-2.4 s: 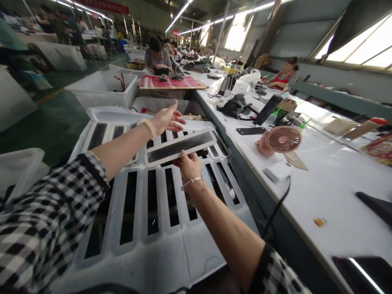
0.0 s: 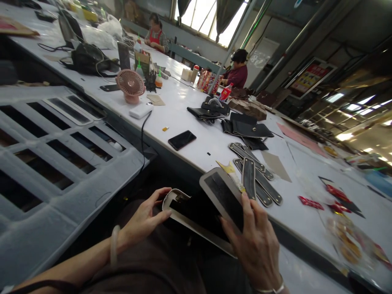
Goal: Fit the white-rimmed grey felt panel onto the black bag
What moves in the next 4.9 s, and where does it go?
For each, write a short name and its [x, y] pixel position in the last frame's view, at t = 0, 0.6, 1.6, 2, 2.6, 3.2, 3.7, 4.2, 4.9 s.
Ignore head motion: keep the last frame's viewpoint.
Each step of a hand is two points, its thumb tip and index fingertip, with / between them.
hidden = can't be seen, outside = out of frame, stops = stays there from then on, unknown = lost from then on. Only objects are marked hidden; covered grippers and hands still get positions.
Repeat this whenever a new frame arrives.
white-rimmed grey felt panel: [225, 201] [231, 201] [214, 206] [203, 218] [198, 218] [200, 214] [199, 218] stops
black bag: [197, 224] [197, 222] [195, 222] [199, 233] [196, 232] [197, 230] [195, 235] stops
left hand: [171, 209]/[173, 190] [170, 209]/[172, 191] [169, 210]/[171, 191] [168, 210]/[171, 191] [164, 191]/[171, 192] [171, 200]/[176, 190] [169, 187]/[180, 191] [175, 186]/[182, 190] [187, 186]/[184, 192]
right hand: [225, 216]/[246, 194] [224, 214]/[249, 196] [215, 216]/[232, 198] [203, 229]/[209, 202] [201, 240]/[195, 206] [201, 221]/[196, 202] [199, 222]/[192, 207] [197, 227]/[193, 208] [200, 220]/[189, 202]

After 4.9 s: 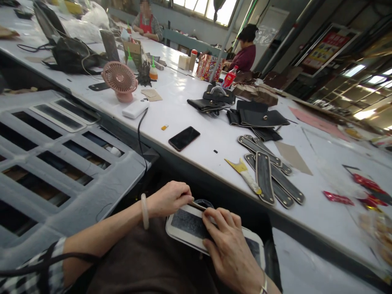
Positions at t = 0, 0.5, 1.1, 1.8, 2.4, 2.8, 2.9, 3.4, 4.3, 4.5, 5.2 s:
black bag: [207, 256] [218, 261] [208, 249] [211, 251] [211, 256] [209, 253] [217, 260] [211, 256] stops
left hand: [194, 197]/[190, 205] [199, 237]/[209, 237] [238, 264]/[252, 258] [235, 276]/[258, 266] [253, 290]/[264, 267] outside/[262, 265] outside/[257, 258] outside/[255, 255] outside/[270, 261] outside/[267, 265] [265, 265]/[259, 260]
right hand: [212, 238]/[197, 217] [214, 246]/[207, 220] [245, 237]/[229, 232] [249, 236]/[237, 233] [248, 237]/[235, 231] [249, 237]/[238, 235] [265, 245]/[254, 245] [251, 238]/[246, 238] [275, 249]/[259, 243] [263, 253]/[256, 246] [263, 261]/[261, 278]

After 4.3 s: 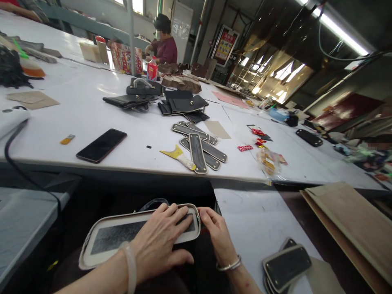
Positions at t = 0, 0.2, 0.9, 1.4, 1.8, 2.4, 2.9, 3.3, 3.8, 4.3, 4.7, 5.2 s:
white-rimmed grey felt panel: [141, 234] [136, 240] [140, 237] [136, 240] [136, 239] [136, 239] [138, 240] [137, 238] [138, 239] [166, 230] [159, 228] [155, 233]
black bag: [144, 257] [140, 264] [143, 260] [141, 262] [141, 261] [142, 261] [143, 262] [143, 260] [144, 263] [179, 250] [170, 252] [153, 255]
left hand: [196, 266]/[197, 222] [196, 272]/[195, 228] [191, 230]/[187, 229] [190, 207]/[194, 214] [189, 209]/[192, 215] [190, 211]/[197, 218] [190, 213]/[197, 221] [191, 213]/[196, 218] [189, 212]/[194, 217] [189, 211]/[193, 219] [186, 208]/[197, 208] [97, 192]/[113, 190]
right hand: [201, 210]/[194, 212] [193, 219]/[190, 216] [196, 226]/[195, 241] [196, 219]/[193, 236] [194, 222]/[188, 226] [196, 224]/[191, 221] [201, 220]/[193, 238] [197, 213]/[187, 212] [195, 214]/[184, 217] [194, 214]/[186, 224] [192, 211]/[186, 206] [191, 214]/[189, 206]

